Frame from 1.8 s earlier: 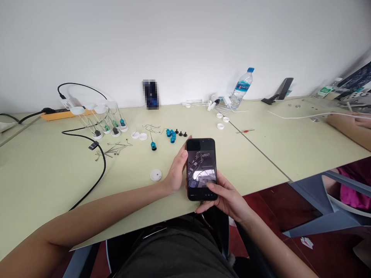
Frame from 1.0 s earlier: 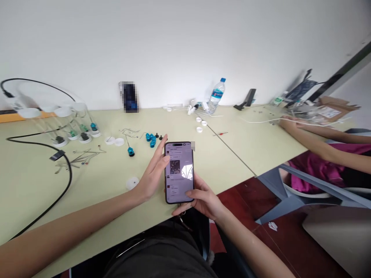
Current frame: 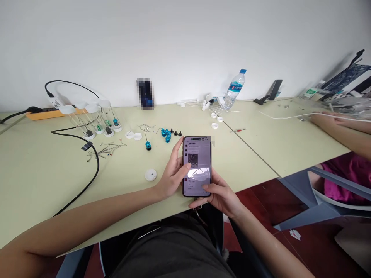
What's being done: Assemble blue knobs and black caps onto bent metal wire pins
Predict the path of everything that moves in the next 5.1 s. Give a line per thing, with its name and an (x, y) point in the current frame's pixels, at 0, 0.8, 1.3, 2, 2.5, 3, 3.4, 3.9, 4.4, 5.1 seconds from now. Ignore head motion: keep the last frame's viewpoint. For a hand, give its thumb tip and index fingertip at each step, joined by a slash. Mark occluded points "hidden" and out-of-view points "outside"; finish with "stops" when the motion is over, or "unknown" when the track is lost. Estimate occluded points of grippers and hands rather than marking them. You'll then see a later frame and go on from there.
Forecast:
dark-cased smartphone: (197, 167) (197, 168) (198, 169) (208, 177) (219, 193) (223, 196) (226, 196) (226, 191) (218, 193) (197, 167)
left hand: (191, 161)/(183, 138) (194, 164)/(181, 139) (188, 162)/(181, 139) (202, 187)/(201, 152) (203, 203)/(225, 180) (202, 202)/(230, 191) (202, 202)/(232, 192) (203, 203)/(233, 192) (199, 195)/(215, 173) (186, 147)/(187, 133)
right hand: (202, 187)/(199, 159) (203, 188)/(198, 160) (205, 184)/(196, 163) (212, 170)/(191, 179) (213, 171)/(207, 190) (217, 168)/(210, 195) (222, 173)/(213, 194) (219, 172)/(212, 197) (209, 171)/(205, 193) (205, 181)/(196, 164)

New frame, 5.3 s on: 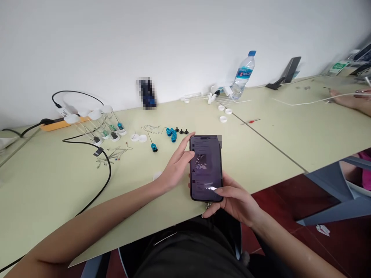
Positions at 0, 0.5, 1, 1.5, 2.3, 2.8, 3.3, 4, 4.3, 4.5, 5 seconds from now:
left hand: (194, 150)/(196, 133) (196, 155)/(196, 131) (194, 154)/(195, 131) (209, 176)/(194, 130) (208, 175)/(195, 131) (202, 167)/(196, 132) (201, 166)/(195, 133) (200, 167)/(198, 134) (195, 157)/(198, 139) (193, 152)/(197, 141) (189, 145)/(191, 145)
right hand: (215, 191)/(204, 165) (215, 192)/(206, 165) (217, 184)/(205, 167) (217, 193)/(209, 165) (216, 187)/(208, 164) (216, 188)/(208, 163) (217, 186)/(207, 163) (217, 182)/(207, 163) (217, 181)/(205, 164) (216, 184)/(205, 165) (216, 191)/(203, 171)

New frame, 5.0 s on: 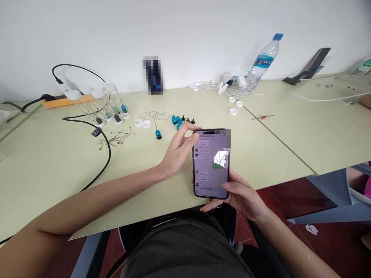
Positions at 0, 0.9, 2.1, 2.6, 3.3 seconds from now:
left hand: (198, 133)/(200, 134) (201, 136)/(208, 128) (196, 130)/(210, 129) (197, 131)/(210, 124) (200, 136)/(210, 122)
right hand: (221, 183)/(208, 163) (216, 187)/(210, 159) (219, 187)/(208, 166) (223, 190)/(209, 163) (223, 194)/(210, 161)

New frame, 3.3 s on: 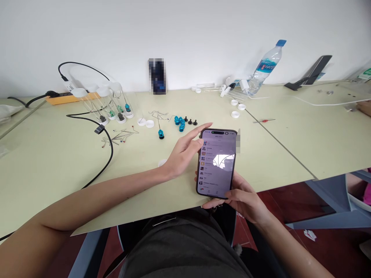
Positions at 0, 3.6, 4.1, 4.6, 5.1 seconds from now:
dark-cased smartphone: (217, 164) (207, 151) (204, 157) (207, 164) (210, 167)
left hand: (205, 137)/(214, 124) (192, 132)/(200, 128) (190, 137)/(197, 135) (196, 156)/(202, 129) (207, 188)/(189, 125)
right hand: (225, 195)/(213, 162) (236, 167)/(222, 149) (211, 188)/(210, 147) (221, 201)/(210, 153) (224, 205)/(214, 153)

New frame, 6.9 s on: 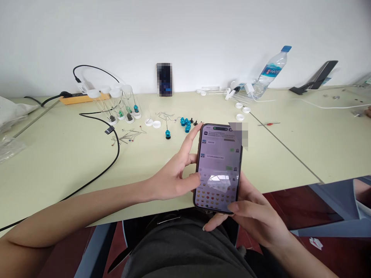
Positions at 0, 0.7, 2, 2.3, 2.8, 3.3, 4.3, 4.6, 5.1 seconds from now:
left hand: (212, 173)/(199, 124) (214, 177)/(201, 123) (214, 185)/(204, 126) (214, 184)/(203, 127) (217, 186)/(204, 127) (219, 192)/(204, 129) (222, 196)/(204, 128) (219, 185)/(205, 128) (217, 180)/(207, 127)
right hand: (229, 204)/(220, 157) (227, 202)/(221, 155) (237, 202)/(223, 156) (232, 200)/(222, 156) (230, 199)/(224, 154) (223, 187)/(224, 153) (222, 195)/(224, 154) (230, 199)/(228, 154) (228, 209)/(224, 156)

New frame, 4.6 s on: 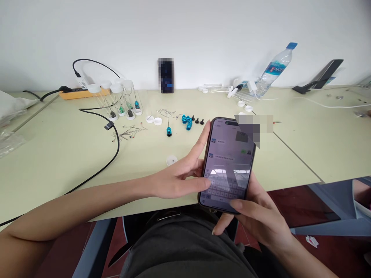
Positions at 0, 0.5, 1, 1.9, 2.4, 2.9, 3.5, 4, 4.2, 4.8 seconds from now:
dark-cased smartphone: (227, 165) (224, 167) (225, 165) (214, 173) (213, 174) (208, 177) (208, 178) (208, 178) (209, 178) (211, 171)
left hand: (222, 183)/(208, 125) (220, 177)/(210, 124) (221, 187)/(208, 125) (207, 150)/(208, 124) (206, 149)/(206, 128) (189, 131)/(192, 142) (190, 135)/(192, 140) (192, 136)/(191, 141) (189, 134)/(193, 140) (195, 137)/(200, 135)
right hand: (232, 197)/(230, 152) (231, 207)/(226, 154) (233, 190)/(221, 154) (232, 218)/(214, 157) (229, 216)/(213, 159) (228, 220)/(208, 163) (212, 226)/(213, 162) (221, 223)/(213, 161) (224, 218)/(212, 161) (227, 173)/(207, 160)

